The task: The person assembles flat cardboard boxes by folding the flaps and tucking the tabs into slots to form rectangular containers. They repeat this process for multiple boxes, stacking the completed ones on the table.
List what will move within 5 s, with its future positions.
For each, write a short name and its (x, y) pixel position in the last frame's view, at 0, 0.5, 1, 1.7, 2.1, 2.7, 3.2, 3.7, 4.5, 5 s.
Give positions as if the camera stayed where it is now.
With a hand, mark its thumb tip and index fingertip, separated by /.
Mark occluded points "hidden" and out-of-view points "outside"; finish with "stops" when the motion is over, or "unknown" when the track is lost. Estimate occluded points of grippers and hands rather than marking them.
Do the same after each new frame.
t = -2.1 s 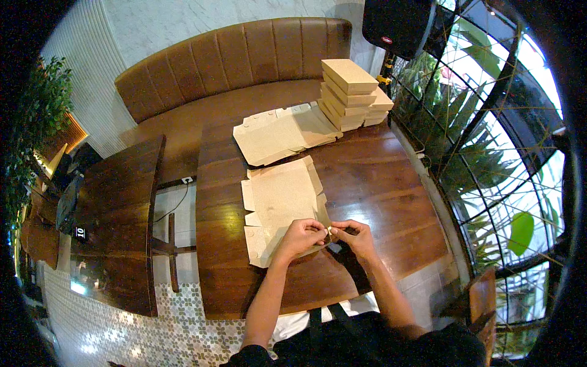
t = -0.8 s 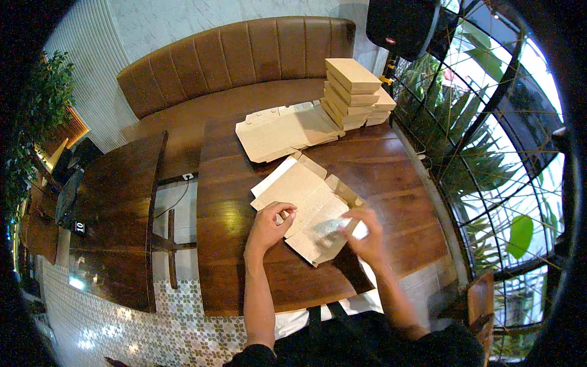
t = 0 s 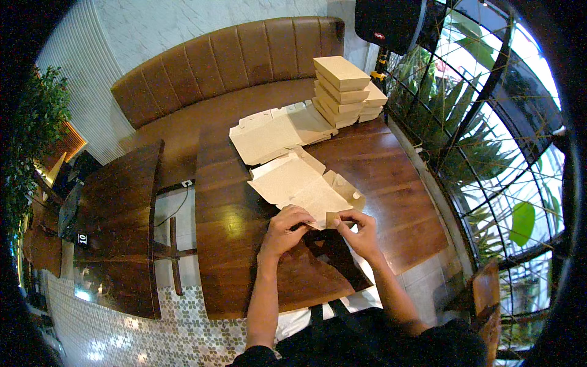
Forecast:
left hand: (306, 227)/(310, 219) (309, 223)/(312, 215) (320, 230)/(325, 224) (321, 230)/(323, 223) (321, 231)/(324, 223) (321, 230)/(324, 223) (322, 230)/(325, 223) (325, 233)/(329, 225) (321, 230)/(328, 221) (320, 229)/(331, 222)
right hand: (334, 220)/(335, 216) (331, 219)/(330, 217) (333, 217)/(332, 219) (331, 218)/(330, 220) (333, 218)/(331, 219) (333, 217)/(331, 219) (333, 219)/(332, 220) (334, 224)/(332, 226) stops

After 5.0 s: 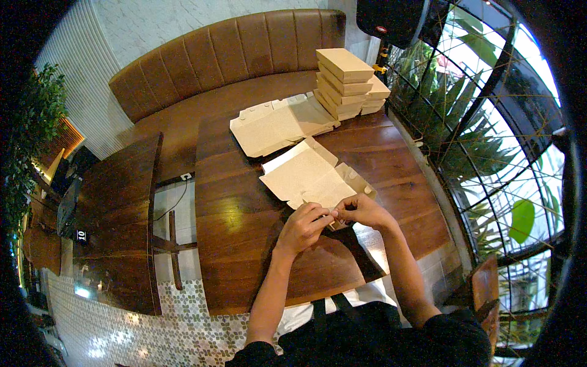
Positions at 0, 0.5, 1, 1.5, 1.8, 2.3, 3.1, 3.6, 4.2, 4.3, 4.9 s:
brown foldable cardboard box: (316, 182) (317, 182) (324, 180) (322, 180) (321, 196) (292, 216) (291, 209) (290, 219) (292, 203) stops
left hand: (323, 222)/(335, 214) (328, 226)/(331, 215) (328, 230)/(327, 221) (324, 227)/(324, 224) (328, 232)/(327, 231) (320, 207)/(319, 189) (321, 207)/(316, 195) (320, 221)/(309, 206) (285, 183)/(281, 175) (273, 181)/(267, 173) (248, 189)/(249, 191)
right hand: (332, 215)/(335, 218) (332, 222)/(336, 224) (332, 220)/(332, 215) (338, 209)/(340, 202) (362, 186)/(366, 179) (334, 223)/(328, 214) (340, 205)/(341, 202) (335, 204)/(334, 200) (327, 213)/(327, 208) (327, 211)/(328, 207) (326, 185)/(326, 175)

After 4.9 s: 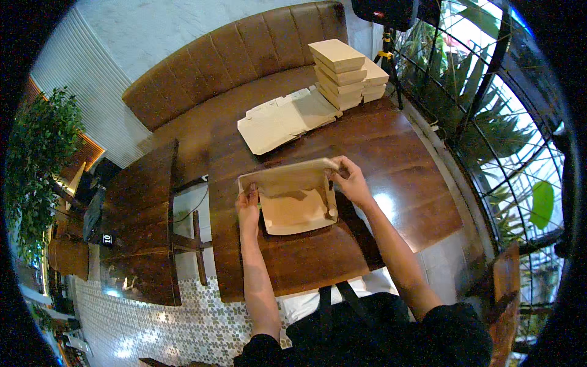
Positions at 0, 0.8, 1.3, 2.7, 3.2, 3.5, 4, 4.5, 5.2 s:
brown foldable cardboard box: (293, 195) (304, 196) (300, 200) (292, 225) (291, 227) (290, 228) (287, 229) (292, 224) (315, 216)
left hand: (254, 185)/(257, 187) (283, 189)/(277, 188) (335, 193)/(332, 211) (327, 218)/(327, 220) (327, 219)/(326, 221) (327, 218)/(326, 219) (325, 221)/(323, 221) (329, 223)/(326, 223) (275, 234)/(276, 234)
right hand: (328, 175)/(327, 165) (327, 171)/(327, 169) (329, 176)/(328, 180) (334, 219)/(341, 212) (335, 219)/(343, 215) (335, 217)/(343, 215) (332, 221)/(333, 216) (335, 220)/(339, 208) (357, 201)/(365, 184)

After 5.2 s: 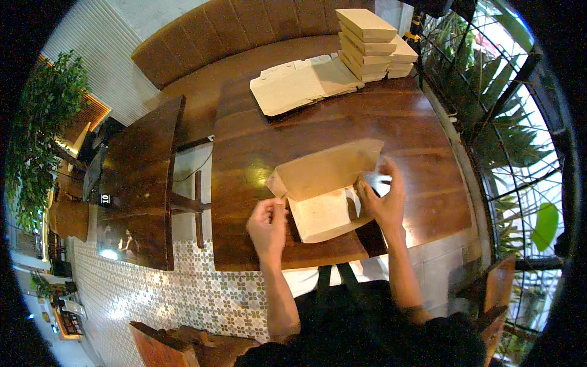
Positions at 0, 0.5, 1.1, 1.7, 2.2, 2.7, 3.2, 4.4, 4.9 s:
brown foldable cardboard box: (325, 188) (323, 183) (338, 188) (343, 193) (342, 202) (343, 202) (345, 206) (321, 198) (323, 196)
left hand: (280, 202)/(280, 202) (293, 207)/(284, 196) (303, 213)/(278, 196) (298, 211)/(287, 203) (303, 214)/(290, 208) (305, 214)/(291, 209) (304, 214)/(297, 213) (278, 194)/(268, 192) (294, 192)/(280, 186)
right hand: (372, 179)/(383, 161) (301, 217)/(305, 212) (294, 198)/(307, 199) (313, 201)/(314, 204) (315, 218)/(315, 217) (313, 218)/(312, 211) (315, 218)/(313, 216) (375, 173)/(380, 164) (370, 169)/(371, 164)

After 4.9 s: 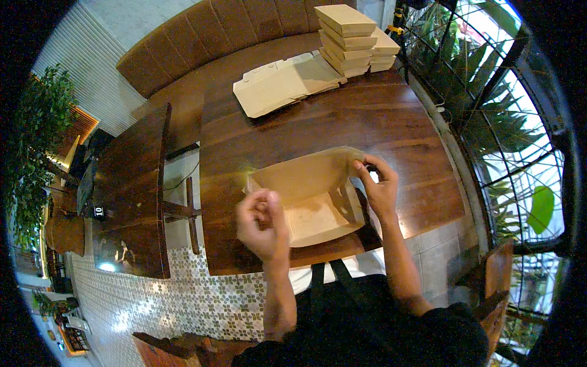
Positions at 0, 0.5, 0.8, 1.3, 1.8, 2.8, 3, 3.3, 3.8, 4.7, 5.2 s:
brown foldable cardboard box: (310, 195) (302, 201) (297, 196) (296, 204) (296, 205) (294, 205) (293, 206) (293, 206) (289, 206) stops
left hand: (279, 192)/(265, 187) (343, 175)/(338, 182) (327, 176)/(321, 174) (337, 183)/(330, 178) (336, 187)/(330, 180) (336, 188)/(331, 180) (334, 187)/(330, 180) (334, 190)/(331, 185) (332, 189)/(328, 183) (326, 190)/(322, 180) (328, 186)/(325, 179)
right hand: (356, 164)/(357, 159) (350, 180)/(351, 170) (346, 179)/(347, 173) (345, 183)/(344, 179) (342, 182)/(343, 177) (341, 182)/(340, 178) (340, 183)/(340, 179) (338, 187)/(339, 181) stops

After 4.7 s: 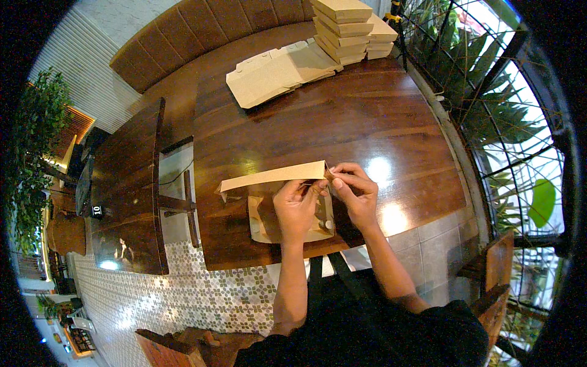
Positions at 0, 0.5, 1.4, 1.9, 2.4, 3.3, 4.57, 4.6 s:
brown foldable cardboard box: (282, 199) (283, 196) (290, 187) (303, 191) (322, 201) (338, 193) (344, 195) (344, 195)
left hand: (322, 182)/(317, 171) (323, 178)/(320, 170) (331, 187)/(331, 165) (338, 196)/(339, 177) (268, 186)/(264, 181) (293, 193)/(288, 188) (306, 201)/(297, 195) (306, 201)/(297, 195)
right hand: (331, 183)/(331, 174) (331, 180)/(332, 174) (337, 169)/(340, 163) (345, 165)/(343, 150) (355, 158)/(361, 134) (301, 197)/(302, 187) (310, 197)/(311, 192) (310, 198)/(312, 193)

